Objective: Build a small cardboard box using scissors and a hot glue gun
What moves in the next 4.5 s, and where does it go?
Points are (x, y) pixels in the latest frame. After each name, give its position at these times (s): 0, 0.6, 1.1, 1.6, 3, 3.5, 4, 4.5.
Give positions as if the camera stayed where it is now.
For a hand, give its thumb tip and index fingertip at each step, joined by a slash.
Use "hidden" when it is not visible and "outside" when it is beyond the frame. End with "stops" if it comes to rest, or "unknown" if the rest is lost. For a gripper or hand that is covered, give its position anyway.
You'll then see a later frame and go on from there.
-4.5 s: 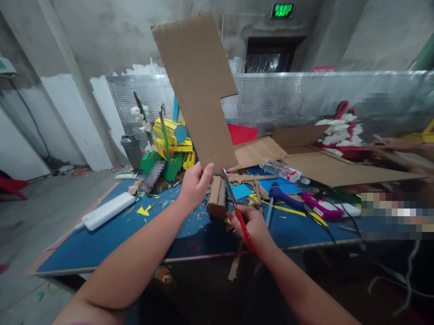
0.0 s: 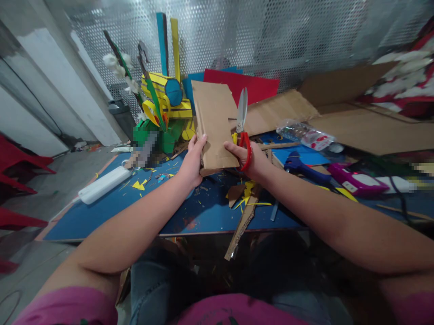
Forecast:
notched brown cardboard sheet: (216, 125) (216, 125) (218, 128) (215, 97) outside outside outside outside
red and yellow handled scissors: (242, 134) (242, 133) (244, 131) (248, 125) (247, 177) (245, 167) (248, 170) (250, 172)
small cardboard box: hidden hidden (209, 170) (194, 127) (195, 114) (198, 111) stops
right hand: (223, 142)/(221, 142) (223, 142)/(220, 141) (226, 138)/(224, 142) (232, 126)/(237, 140) (258, 156)/(245, 214) (251, 153)/(247, 199) (251, 157)/(253, 212) (248, 163)/(263, 219)

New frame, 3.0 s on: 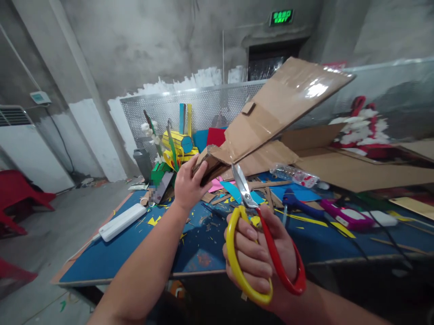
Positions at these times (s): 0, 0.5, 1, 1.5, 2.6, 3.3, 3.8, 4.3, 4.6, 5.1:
notched brown cardboard sheet: (278, 107) (284, 113) (285, 114) (285, 113) (276, 116) (276, 113) (277, 112) (275, 112) (276, 113) (282, 115)
right hand: (257, 198)/(255, 239) (253, 197)/(254, 226) (253, 200)/(259, 233) (252, 204)/(265, 237) (252, 194)/(256, 230) (240, 199)/(253, 236) (246, 197)/(259, 236) (267, 196)/(261, 236) (262, 197)/(260, 239) (263, 192)/(261, 230)

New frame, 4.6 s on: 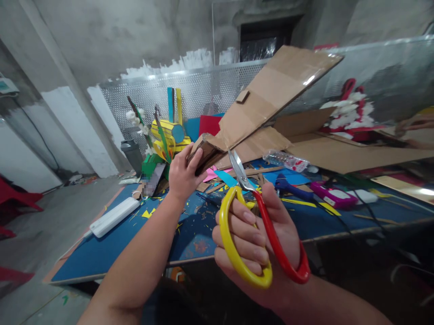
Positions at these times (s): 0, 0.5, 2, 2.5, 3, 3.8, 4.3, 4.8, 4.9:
notched brown cardboard sheet: (270, 95) (276, 96) (193, 121) (195, 134) (196, 134) (191, 137) stops
red and yellow handled scissors: (249, 191) (247, 190) (235, 166) (227, 178) (229, 179) (229, 179) (230, 178) stops
small cardboard box: (205, 153) (207, 153) (207, 177) (204, 180) stops
left hand: (204, 169)/(202, 149) (207, 170)/(204, 150) (211, 172)/(200, 159) (184, 150)/(181, 147) (185, 150)/(184, 151) (186, 151)/(183, 152) (182, 149)/(181, 152) stops
right hand: (258, 182)/(257, 224) (258, 177)/(257, 216) (227, 169)/(237, 177) (220, 183)/(231, 191) (218, 179)/(233, 188) (218, 177)/(233, 188) (223, 180)/(234, 187) (218, 179)/(233, 187) (216, 178)/(231, 187)

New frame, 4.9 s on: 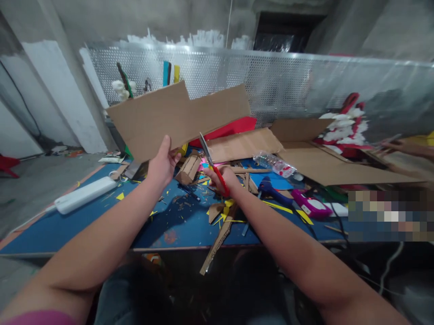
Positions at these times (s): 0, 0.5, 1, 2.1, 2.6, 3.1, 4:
notched brown cardboard sheet: (176, 119) (178, 118) (181, 119) (174, 116) (177, 109) (197, 109) (172, 130)
left hand: (167, 133)/(169, 135) (168, 133)/(167, 136) (171, 133)/(171, 140) (192, 148)/(190, 146) unknown
right hand: (199, 170)/(213, 181) (200, 170)/(215, 181) (202, 168)/(218, 182) (205, 175)/(216, 182) (206, 181)/(211, 183) (204, 179)/(208, 183) unknown

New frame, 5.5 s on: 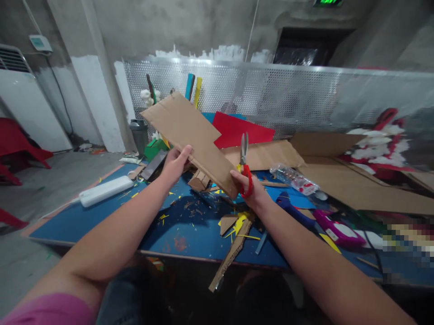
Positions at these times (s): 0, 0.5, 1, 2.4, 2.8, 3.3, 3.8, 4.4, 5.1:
notched brown cardboard sheet: (191, 140) (196, 133) (204, 126) (201, 137) (211, 137) (212, 137) (212, 136) (213, 147) (217, 132)
red and yellow handled scissors: (244, 166) (252, 164) (234, 179) (257, 169) (265, 163) (260, 164) (256, 165) (249, 167) (263, 162)
left hand: (191, 145)/(189, 150) (219, 169)/(213, 176) (215, 174)/(206, 177) (208, 169)/(206, 171) (208, 169)/(208, 170) (207, 169)/(208, 171) (208, 169)/(209, 169) (206, 155)/(210, 157) (225, 175)/(222, 167)
right hand: (231, 170)/(232, 171) (233, 166)/(240, 170) (215, 181)/(225, 179) (231, 174)/(239, 175) (238, 168)/(248, 169) (234, 169)/(244, 172) (232, 171)/(240, 173) (228, 173)/(235, 173) (239, 163)/(246, 170)

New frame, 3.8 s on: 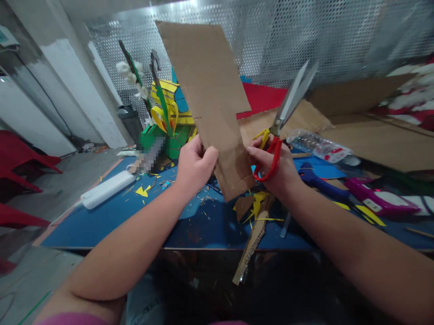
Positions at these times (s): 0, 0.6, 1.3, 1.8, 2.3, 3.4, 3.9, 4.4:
notched brown cardboard sheet: (212, 105) (216, 119) (218, 98) (117, 63) (117, 61) (135, 67) (142, 66) (150, 65)
red and yellow handled scissors: (274, 134) (265, 138) (284, 128) (239, 159) (236, 165) stops
left hand: (213, 149)/(215, 149) (208, 132)/(213, 135) (235, 153)/(230, 144) (178, 120)/(173, 113) (183, 126)/(180, 119) (184, 129)/(180, 116) unknown
right hand: (244, 147)/(253, 148) (238, 151)/(247, 149) (251, 136)/(261, 142) (222, 168)/(239, 171) (221, 177)/(240, 176) stops

